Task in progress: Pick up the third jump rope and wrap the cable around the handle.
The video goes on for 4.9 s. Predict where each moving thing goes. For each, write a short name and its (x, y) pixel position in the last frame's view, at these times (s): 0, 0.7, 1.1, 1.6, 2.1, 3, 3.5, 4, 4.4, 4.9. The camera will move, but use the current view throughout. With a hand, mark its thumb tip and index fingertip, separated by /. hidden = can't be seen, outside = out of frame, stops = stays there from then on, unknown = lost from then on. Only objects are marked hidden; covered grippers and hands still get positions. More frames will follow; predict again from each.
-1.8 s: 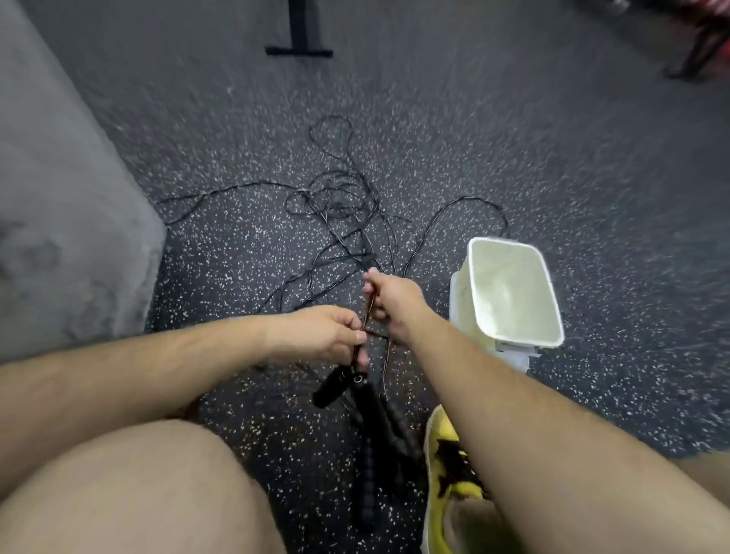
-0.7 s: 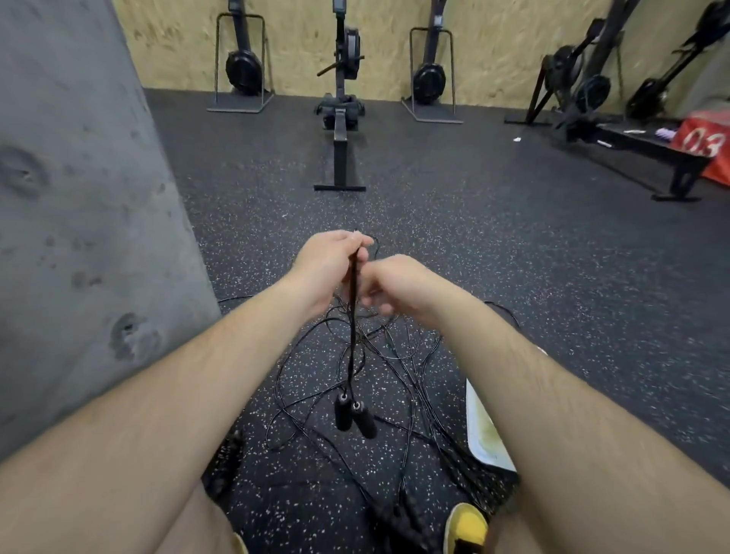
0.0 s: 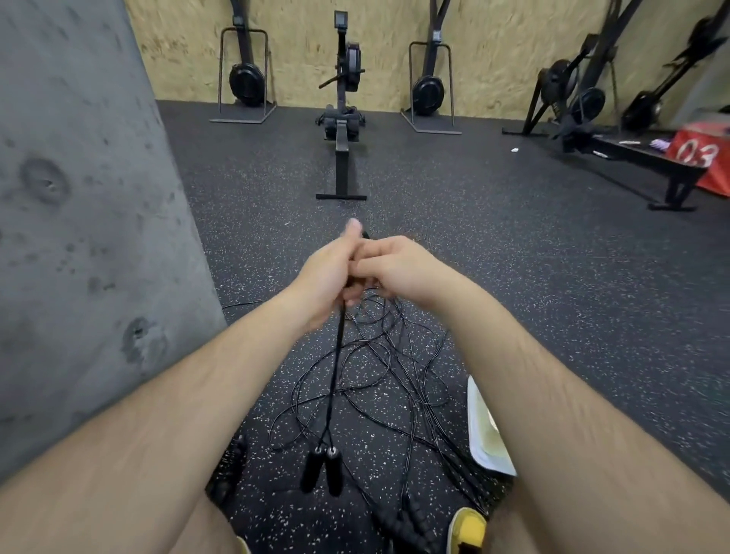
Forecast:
black jump rope with foam handles: (333, 394) (317, 387) (325, 384) (335, 407) (332, 370) (342, 343) (364, 327) (343, 317) (353, 313) (352, 314)
left hand: (358, 222)/(378, 257) (351, 247)/(357, 256) (365, 247)/(371, 260) (351, 226)/(351, 240) (354, 294)/(364, 300) (371, 287)/(375, 284) (332, 224)/(346, 232) (342, 240)/(352, 251) (347, 237)/(359, 245) (361, 246)/(359, 238)
right hand: (351, 275)/(353, 284) (386, 234)/(378, 252) (385, 216)/(382, 210) (322, 309)/(336, 301) (364, 229)/(356, 248) (366, 240)/(366, 260) (325, 315)/(355, 267) (328, 290)/(328, 270) (351, 267)/(350, 249) (341, 266)/(352, 248)

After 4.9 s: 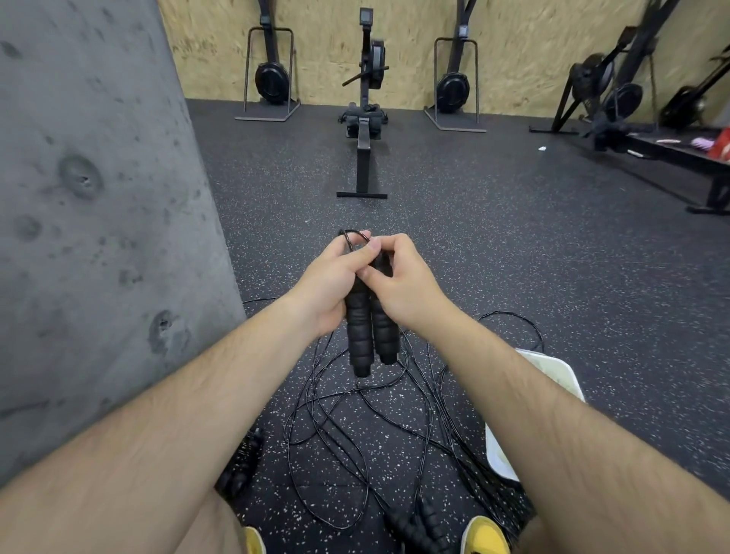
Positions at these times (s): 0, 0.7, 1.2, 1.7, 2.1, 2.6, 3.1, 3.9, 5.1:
black jump rope with foam handles: (370, 314) (367, 294) (363, 286) (368, 266) (372, 280) (365, 257) (338, 243) (314, 281) (342, 285)
left hand: (381, 245)/(379, 237) (363, 228)/(360, 235) (366, 243)/(360, 248) (349, 236)/(317, 255) (379, 313)/(368, 240) (360, 292)/(349, 219) (333, 279)/(322, 201) (292, 297)/(316, 247) (343, 318)/(341, 244)
right hand: (360, 266)/(372, 248) (368, 270)/(377, 227) (354, 313)/(387, 234) (368, 294)/(378, 228) (363, 309)/(379, 261) (355, 286)/(437, 204) (252, 339)/(278, 292) (369, 284)/(372, 297) (365, 301)/(370, 271)

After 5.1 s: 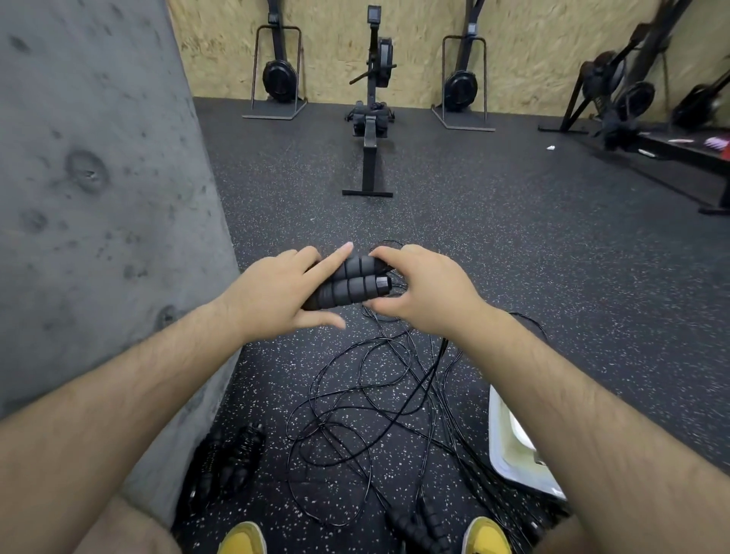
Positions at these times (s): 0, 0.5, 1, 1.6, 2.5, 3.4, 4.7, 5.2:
black jump rope with foam handles: (344, 282) (348, 293) (362, 303) (354, 276) (368, 285) (369, 297) (369, 316) (337, 266)
left hand: (345, 315)/(344, 241) (339, 312)/(348, 266) (340, 317)/(368, 259) (356, 302)/(352, 228) (372, 308)/(362, 245) (370, 323)/(386, 258) (336, 335)/(370, 285) (328, 289)/(331, 240)
right hand: (367, 299)/(373, 268) (389, 273)/(401, 294) (395, 262)/(382, 272) (369, 242)/(384, 256) (394, 231)/(378, 253) (404, 259)/(386, 260) (388, 267)/(382, 276) (336, 317)/(346, 331)

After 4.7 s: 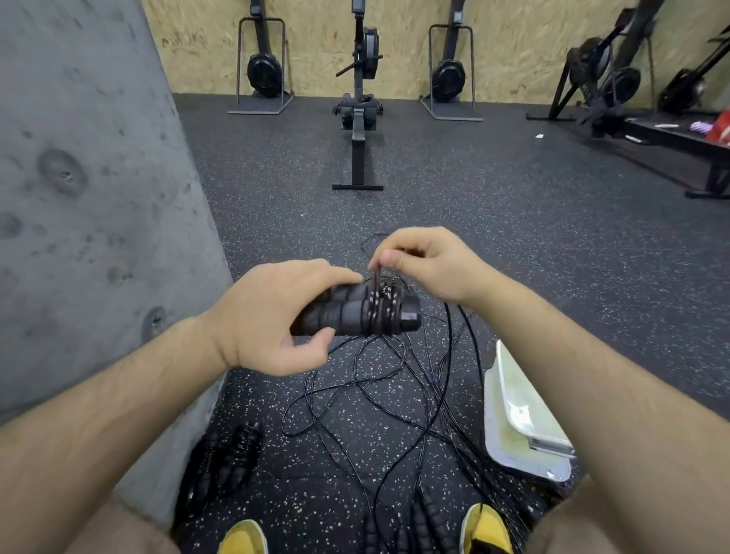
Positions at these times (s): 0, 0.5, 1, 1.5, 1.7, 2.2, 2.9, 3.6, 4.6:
black jump rope with foam handles: (358, 310) (325, 261) (358, 310) (365, 269) (346, 261) (330, 299) (377, 306) (322, 281) (336, 270)
left hand: (325, 331)/(358, 279) (316, 284)/(319, 234) (345, 334)/(360, 280) (347, 305)/(349, 253) (334, 295)/(333, 254) (333, 319)/(340, 280) (341, 340)/(360, 273) (301, 306)/(318, 260) (312, 298)/(312, 248)
right hand: (377, 260)/(371, 269) (326, 312)/(336, 326) (371, 262)/(370, 262) (360, 298)/(353, 308) (333, 313)/(327, 325) (333, 288)/(345, 280) (376, 269)/(360, 266) (337, 273)/(348, 276) (314, 339)/(324, 340)

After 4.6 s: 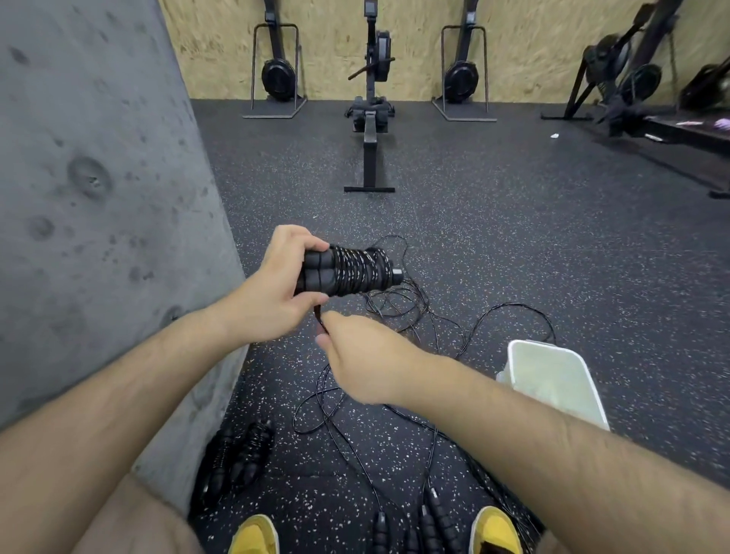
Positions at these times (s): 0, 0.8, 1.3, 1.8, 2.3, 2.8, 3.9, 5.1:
black jump rope with foam handles: (346, 271) (374, 322) (371, 206) (336, 209) (330, 192) (347, 190) (348, 181) (350, 171)
left hand: (322, 298)/(322, 249) (342, 341)/(359, 288) (344, 240)/(363, 221) (305, 220)/(336, 221) (306, 211)/(320, 199) (319, 214)/(338, 199) (325, 201)/(347, 187) (365, 220)/(326, 168)
right hand: (324, 337)/(333, 339) (359, 294)/(371, 284) (377, 240)/(368, 240) (362, 231)/(357, 230) (345, 241)/(345, 203) (355, 227)/(354, 219) (367, 212)/(359, 203) (339, 225)/(351, 222)

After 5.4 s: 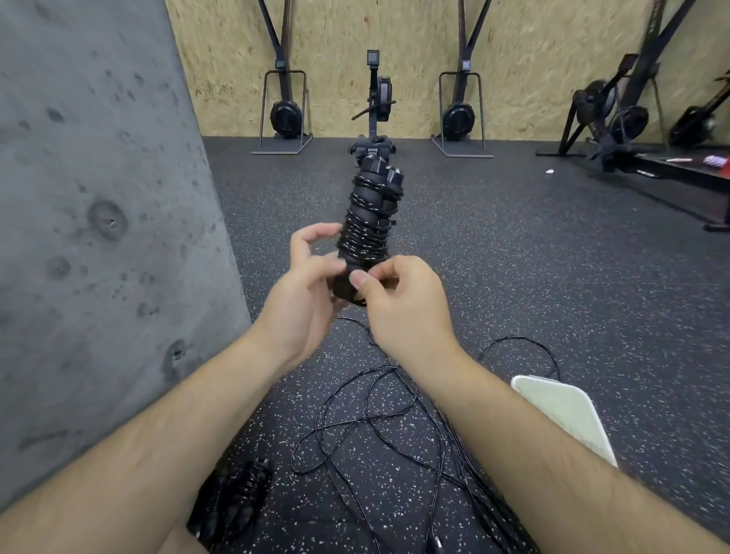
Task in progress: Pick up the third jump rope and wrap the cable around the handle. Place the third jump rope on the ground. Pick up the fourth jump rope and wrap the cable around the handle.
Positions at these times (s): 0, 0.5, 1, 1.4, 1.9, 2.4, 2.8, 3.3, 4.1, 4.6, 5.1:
black jump rope with foam handles: (367, 226) (329, 242) (333, 267) (329, 259) (307, 259) (273, 296) (263, 397) (284, 490) (271, 481) (273, 491) (273, 491)
black jump rope with foam handles: hidden hidden hidden hidden hidden outside outside outside outside (375, 546) (374, 540)
left hand: (351, 266)/(340, 233) (357, 265)/(345, 250) (319, 223)/(339, 235) (335, 223)/(332, 226) (311, 218)/(298, 232) (287, 302)/(269, 283) (273, 394)/(266, 384) (279, 505)/(267, 490) (299, 490)/(298, 486) (365, 534)/(362, 524) (375, 522)/(369, 531)
right hand: (356, 270)/(366, 285) (331, 298)/(360, 311) (332, 325)/(369, 309) (330, 314)/(363, 305) (307, 311)/(335, 298) (268, 337)/(297, 320) (261, 420)/(266, 400) (277, 512)/(292, 497) (304, 477)/(305, 483) (384, 549)/(386, 543) (375, 538)/(373, 539)

